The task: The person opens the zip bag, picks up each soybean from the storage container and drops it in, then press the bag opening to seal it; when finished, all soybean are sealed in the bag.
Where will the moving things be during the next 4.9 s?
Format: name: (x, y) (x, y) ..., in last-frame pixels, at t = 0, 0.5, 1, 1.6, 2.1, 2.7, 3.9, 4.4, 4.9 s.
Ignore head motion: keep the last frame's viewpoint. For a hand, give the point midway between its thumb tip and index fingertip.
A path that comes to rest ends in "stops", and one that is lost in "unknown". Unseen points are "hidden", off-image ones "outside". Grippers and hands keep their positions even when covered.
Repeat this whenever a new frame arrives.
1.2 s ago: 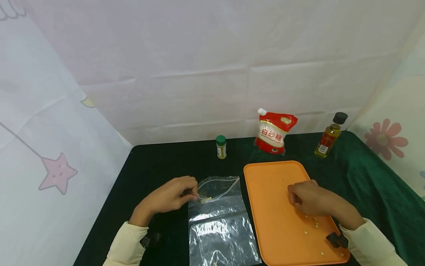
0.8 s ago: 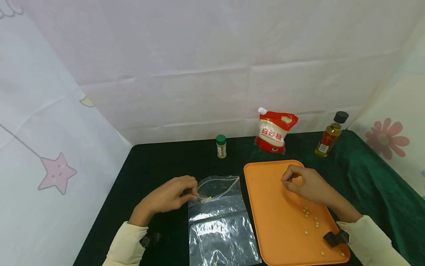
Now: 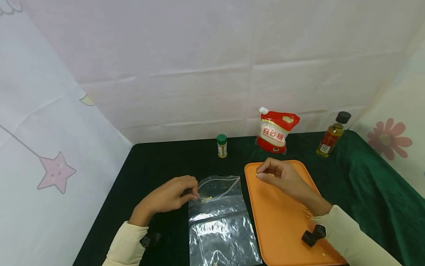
soybean: (257, 175) (234, 177) hidden hidden hidden hidden hidden hidden hidden
soybean: (307, 209) (307, 209) (307, 209) (307, 209) (305, 207) (285, 183) (235, 177) hidden hidden
right hand: (254, 175) (232, 176) (258, 181) (300, 205) (299, 207) (279, 183) (232, 175) (267, 192) (298, 208)

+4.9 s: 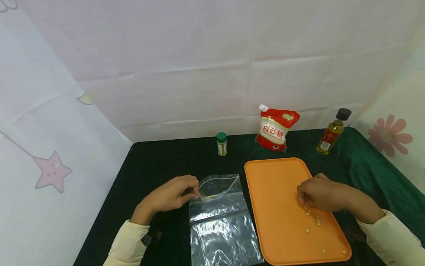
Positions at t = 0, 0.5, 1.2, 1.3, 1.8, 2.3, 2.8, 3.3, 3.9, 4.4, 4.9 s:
soybean: (305, 208) (303, 207) (292, 195) (289, 194) (279, 182) (263, 178) (233, 173) hidden hidden hidden hidden
soybean: (307, 214) (307, 214) (307, 214) (307, 214) (307, 214) (307, 214) (307, 214) (307, 214) (307, 214) (305, 212) (288, 195)
right hand: (298, 205) (297, 208) (285, 198) (283, 195) (275, 181) (260, 177) (232, 173) (257, 188) (299, 209) (297, 211) (282, 195)

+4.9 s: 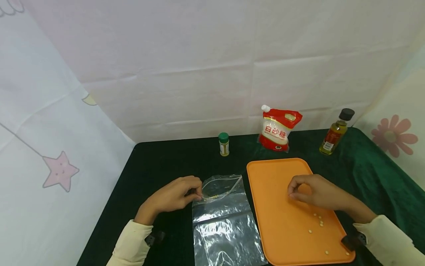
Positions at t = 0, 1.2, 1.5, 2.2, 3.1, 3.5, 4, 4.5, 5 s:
soybean: (290, 196) (244, 175) (234, 174) hidden hidden hidden hidden hidden hidden
soybean: (315, 214) (315, 214) (315, 214) (315, 214) (308, 207) (293, 196) (278, 184) (251, 177) (238, 177)
right hand: (285, 195) (241, 174) (231, 172) (286, 198) (299, 208) (287, 198) (274, 182) (247, 176) (234, 176)

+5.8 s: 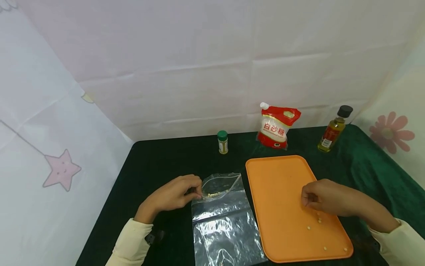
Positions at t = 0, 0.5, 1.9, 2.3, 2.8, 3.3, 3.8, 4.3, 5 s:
soybean: (318, 214) (317, 212) (267, 180) (242, 173) hidden hidden hidden hidden hidden
soybean: (309, 228) (309, 228) (309, 228) (309, 228) (309, 228) (309, 228) (306, 226) (293, 215) (270, 192)
right hand: (299, 206) (311, 213) (264, 179) (238, 173) (243, 173) (294, 211) (300, 227) (286, 216) (266, 191)

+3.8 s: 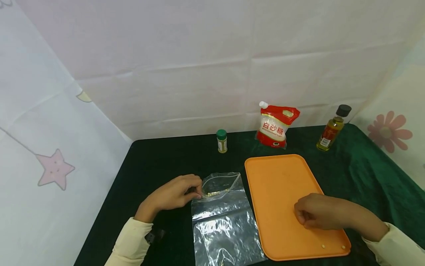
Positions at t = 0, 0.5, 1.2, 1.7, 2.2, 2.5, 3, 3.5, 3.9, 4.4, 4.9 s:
soybean: (305, 225) (292, 214) (268, 191) (251, 180) (233, 176) hidden hidden hidden hidden hidden hidden
soybean: (318, 217) (318, 217) (318, 217) (318, 217) (318, 217) (318, 217) (318, 217) (316, 215) (301, 199) (283, 183) (241, 175)
right hand: (298, 225) (285, 215) (265, 190) (247, 179) (229, 175) (250, 176) (301, 203) (310, 215) (296, 200) (279, 183) (238, 175)

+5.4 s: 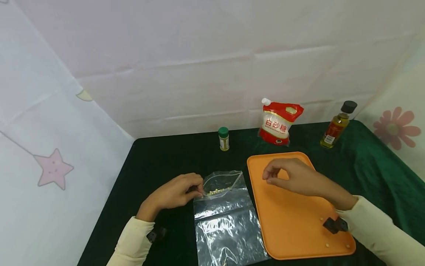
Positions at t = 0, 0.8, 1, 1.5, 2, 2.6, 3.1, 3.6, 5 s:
soybean: (321, 219) (320, 218) (307, 207) (278, 181) (253, 171) hidden hidden hidden hidden
soybean: (327, 245) (327, 245) (327, 245) (327, 245) (327, 245) (327, 245) (327, 245) (325, 244) (284, 185)
right hand: (261, 181) (312, 218) (301, 209) (274, 179) (249, 169) (262, 182) (318, 231) (318, 244) (280, 183)

